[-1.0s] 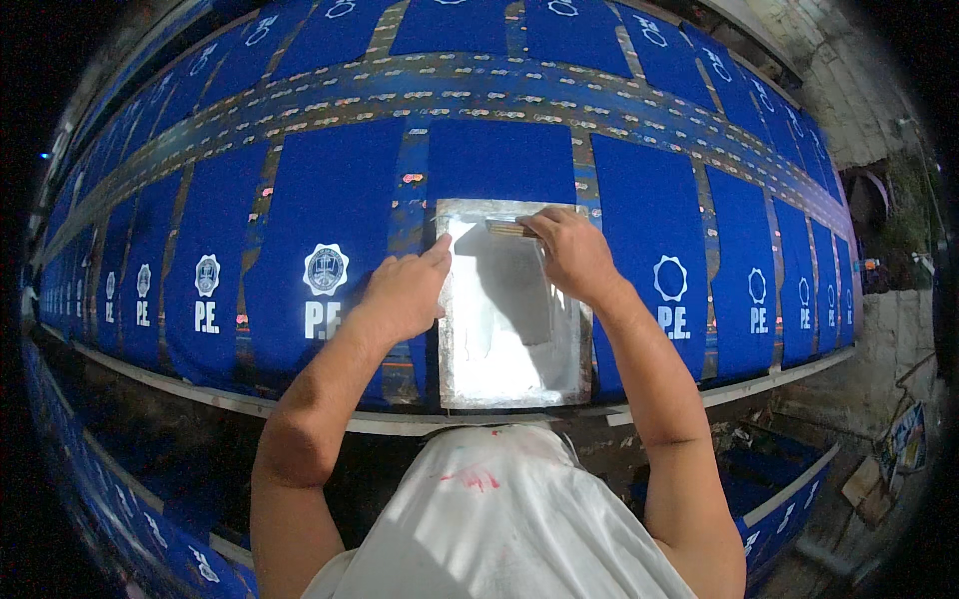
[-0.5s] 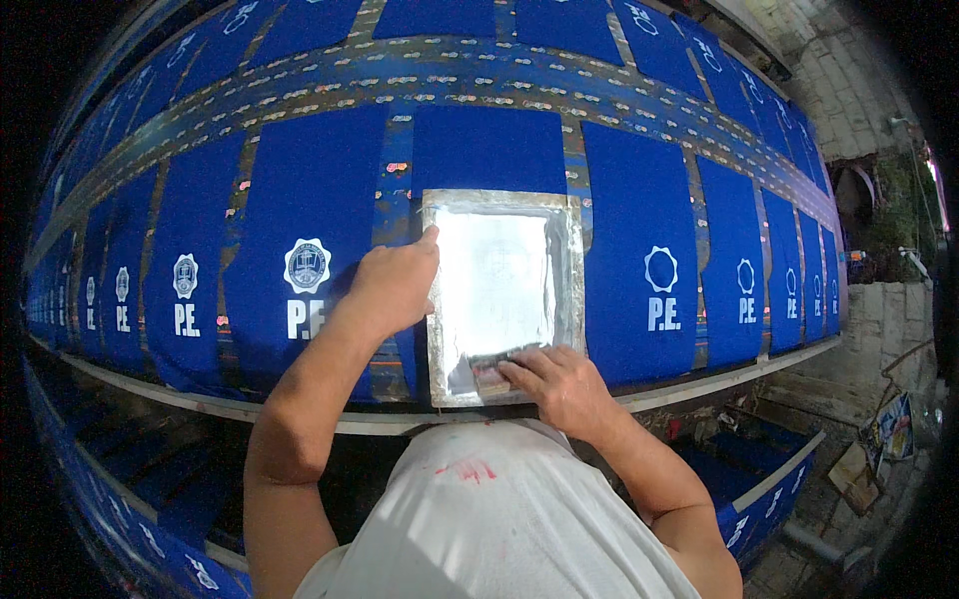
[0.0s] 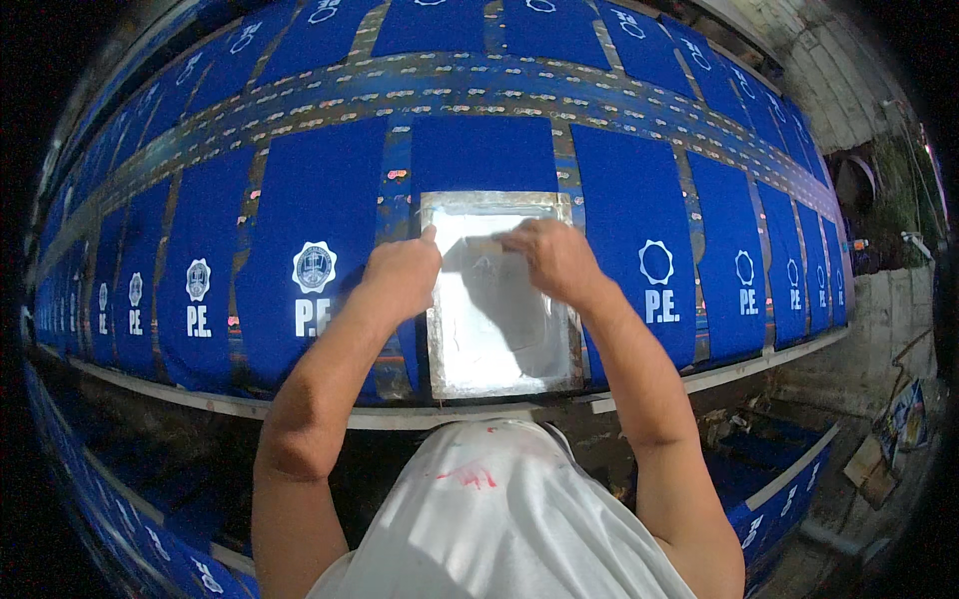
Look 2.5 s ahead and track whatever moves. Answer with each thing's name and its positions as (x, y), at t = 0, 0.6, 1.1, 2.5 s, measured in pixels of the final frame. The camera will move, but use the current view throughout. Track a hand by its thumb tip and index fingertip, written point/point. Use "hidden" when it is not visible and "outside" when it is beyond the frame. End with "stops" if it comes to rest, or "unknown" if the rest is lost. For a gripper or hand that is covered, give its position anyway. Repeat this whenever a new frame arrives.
small printing squeegee: (502, 243) (484, 276) (487, 249) (504, 387)
left hand: (414, 284)/(425, 235) (410, 277)/(423, 233) (412, 293)/(423, 243) (435, 329)/(441, 314)
right hand: (531, 253)/(498, 235) (537, 275)/(508, 262) (521, 257)/(495, 242) (565, 349)/(572, 314)

